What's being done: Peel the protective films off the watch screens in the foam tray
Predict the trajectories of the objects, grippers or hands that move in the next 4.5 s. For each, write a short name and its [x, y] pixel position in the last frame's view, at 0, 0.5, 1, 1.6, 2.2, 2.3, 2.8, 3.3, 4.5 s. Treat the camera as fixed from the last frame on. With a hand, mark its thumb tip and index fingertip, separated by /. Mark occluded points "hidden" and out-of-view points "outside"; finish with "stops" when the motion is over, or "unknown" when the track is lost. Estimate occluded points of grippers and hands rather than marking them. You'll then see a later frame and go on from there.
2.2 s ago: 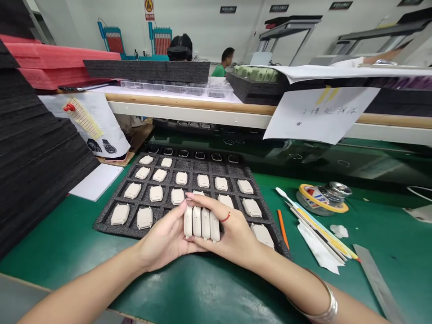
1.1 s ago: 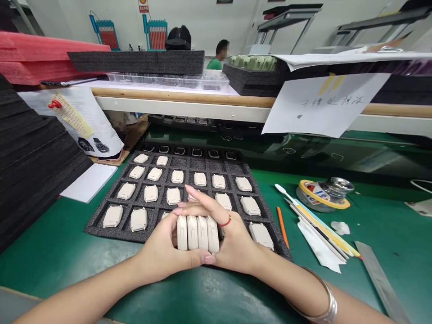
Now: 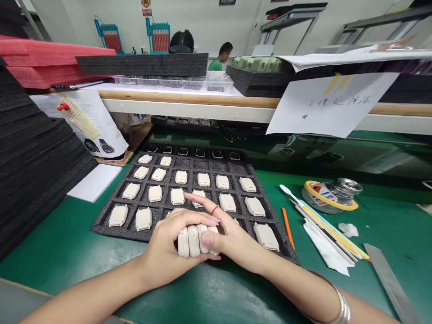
beige smartwatch body: [213, 238] [222, 233] [223, 235] [218, 238] [217, 235] [217, 235] [215, 241] [211, 232] [218, 240]
beige smartwatch body: [203, 238] [211, 231] [212, 233] [206, 231] [206, 233] [206, 233] [204, 233] [200, 233] [207, 241]
beige smartwatch body: [194, 240] [200, 229] [201, 231] [196, 230] [195, 233] [196, 233] [193, 233] [189, 235] [197, 244]
beige smartwatch body: [184, 242] [190, 228] [190, 228] [186, 231] [185, 233] [185, 233] [182, 234] [179, 236] [188, 249]
left hand: [216, 250]/[213, 225] [223, 264]/[206, 204] [200, 231]/[208, 220] [214, 238]/[204, 217] [220, 259]/[204, 221] [221, 259]/[204, 221] [215, 243]/[201, 222] [217, 252]/[207, 215] [209, 257]/[216, 222]
right hand: [199, 240]/[184, 194] [188, 254]/[204, 178] [190, 251]/[201, 181] [188, 252]/[195, 188] [191, 252]/[195, 186] [191, 252]/[195, 187] [188, 251]/[192, 192] [206, 264]/[204, 183] [187, 272]/[188, 191]

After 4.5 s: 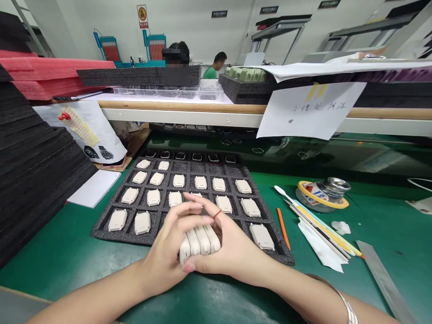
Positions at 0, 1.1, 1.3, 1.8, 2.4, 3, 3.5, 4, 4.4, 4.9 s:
beige smartwatch body: [213, 239] [192, 232] [189, 236] [188, 239] [189, 241] [199, 233] [190, 234] [210, 206] [211, 213] [211, 213]
beige smartwatch body: [203, 241] [179, 235] [174, 239] [174, 243] [177, 244] [182, 232] [176, 235] [169, 216] [186, 225] [190, 234]
beige smartwatch body: [194, 244] [173, 237] [169, 241] [168, 245] [170, 247] [174, 234] [170, 238] [167, 226] [173, 231] [177, 238]
beige smartwatch body: [185, 249] [167, 239] [164, 243] [163, 247] [165, 250] [167, 231] [166, 237] [164, 231] [167, 234] [169, 242]
clear protective film: hidden [202, 194] [189, 213] [207, 185] [188, 240] hidden hidden hidden hidden hidden
clear protective film: hidden hidden hidden hidden hidden hidden hidden hidden [186, 225] [199, 218]
left hand: [206, 256]/[211, 222] [181, 219]/[198, 220] [175, 218]/[199, 224] [175, 219]/[196, 219] [176, 221]/[194, 219] [189, 220]/[195, 221] [180, 214]/[197, 220] [173, 198]/[180, 205] [180, 202]/[195, 217] [184, 209]/[200, 224]
right hand: [184, 270]/[185, 194] [213, 224]/[218, 208] [190, 265]/[189, 211] [218, 232]/[223, 195] [228, 277]/[184, 269] [190, 250]/[190, 219] [188, 253]/[182, 212] [208, 212]/[209, 201] [200, 229]/[203, 208] [208, 212]/[210, 221]

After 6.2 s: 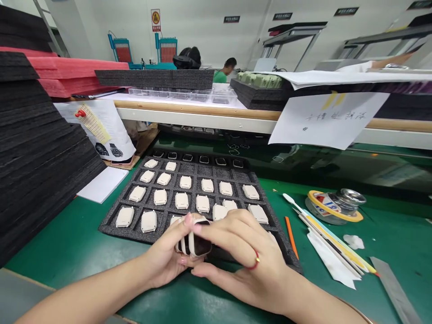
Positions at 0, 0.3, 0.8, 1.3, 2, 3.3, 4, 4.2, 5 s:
beige smartwatch body: [200, 238] [205, 237] [206, 233] [222, 211] hidden [220, 210] stops
beige smartwatch body: [186, 243] [184, 236] [187, 235] [182, 224] [199, 237] [197, 237] [195, 235] [199, 238] [203, 243]
beige smartwatch body: [180, 246] [178, 240] [180, 240] [180, 236] [184, 243] [182, 242] [181, 242] [184, 246] [188, 251]
clear protective film: hidden hidden hidden [182, 224] [199, 237] [205, 218] [197, 234] [200, 237] [203, 245]
left hand: [195, 214]/[205, 235] [193, 211]/[202, 227] [195, 214]/[204, 221] [186, 203]/[195, 221] [194, 208]/[208, 238] [192, 205]/[209, 231] [190, 206]/[208, 230] [197, 211]/[208, 240] [201, 213]/[208, 243]
right hand: [195, 262]/[194, 230] [196, 253]/[203, 216] [206, 243]/[200, 213] [221, 223]/[218, 200] [204, 243]/[211, 238] [223, 235]/[212, 235] [201, 259]/[196, 248] [198, 255]/[192, 244] [205, 251]/[198, 241]

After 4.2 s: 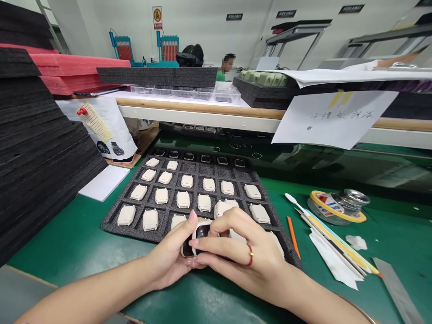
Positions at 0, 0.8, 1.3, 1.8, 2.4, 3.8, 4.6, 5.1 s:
beige smartwatch body: [202, 237] [206, 242] [204, 240] [205, 237] [201, 234] [227, 204] stops
beige smartwatch body: [187, 245] [190, 249] [189, 245] [189, 245] [187, 242] [190, 224] [202, 234] [202, 235]
clear protective film: [203, 236] [206, 244] [215, 227] [207, 236] [203, 234] hidden hidden hidden
left hand: [200, 210]/[211, 239] [204, 212]/[211, 242] [201, 209]/[217, 240] [200, 212]/[204, 236] [194, 207]/[207, 234] [213, 221]/[206, 219] [200, 209]/[213, 233] [198, 206]/[215, 232]
right hand: [201, 254]/[196, 243] [208, 250]/[202, 240] [226, 219]/[224, 224] [200, 254]/[206, 242] [226, 253]/[232, 265] [226, 212]/[222, 192] [203, 248]/[206, 245] [209, 240]/[222, 229]

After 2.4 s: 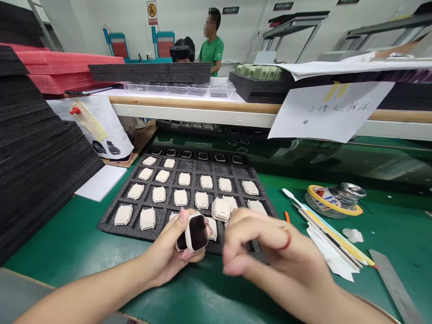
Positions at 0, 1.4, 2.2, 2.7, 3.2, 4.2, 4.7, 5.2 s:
beige smartwatch body: [196, 232] [223, 201] stops
beige smartwatch body: [182, 240] [186, 222] [197, 232] [198, 233] [198, 235] [196, 233] [195, 229] [201, 231]
clear protective film: hidden hidden [197, 232] [198, 233] [199, 239] [196, 250] [196, 253] [204, 256]
left hand: [188, 205]/[202, 232] [208, 219]/[202, 217] [195, 207]/[208, 231] [193, 204]/[211, 230] [194, 207]/[211, 238] [188, 203]/[211, 221] [191, 206]/[213, 217] [220, 225]/[215, 228]
right hand: [219, 251]/[225, 262] [222, 210]/[218, 190] [198, 246]/[202, 242] [203, 238]/[216, 226] [200, 259]/[207, 238] [224, 265]/[196, 265] [357, 196]/[314, 200] [316, 227]/[317, 230]

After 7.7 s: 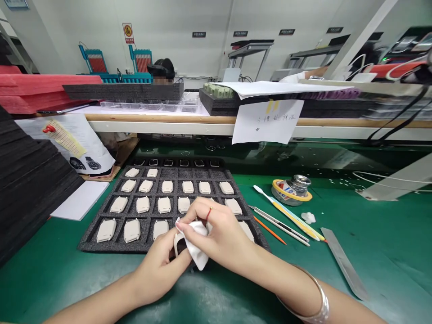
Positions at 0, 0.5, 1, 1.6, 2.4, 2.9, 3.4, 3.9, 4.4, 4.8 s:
beige smartwatch body: [182, 246] [180, 249] [181, 251] [176, 252] [181, 261] [183, 263] [179, 245] stops
white cleaning cloth: [196, 244] [201, 249] [194, 241] [190, 254] [202, 209] [260, 199] [303, 190] [309, 190] [240, 198] [194, 250]
left hand: [200, 246]/[202, 244] [204, 248]/[194, 258] [192, 248]/[195, 257] [190, 251]/[196, 255] [190, 260]/[203, 251] [190, 264]/[206, 255] [193, 244]/[199, 242] [193, 247]/[200, 242] [188, 245]/[200, 231] [183, 243]/[194, 238]
right hand: [182, 222]/[187, 229] [181, 235]/[186, 240] [178, 221]/[184, 228] [180, 243]/[183, 247] [203, 208]/[203, 214] [242, 183]/[243, 188] [293, 177]/[294, 183] [301, 180]/[306, 181] [229, 184]/[233, 188] [182, 234]/[185, 239]

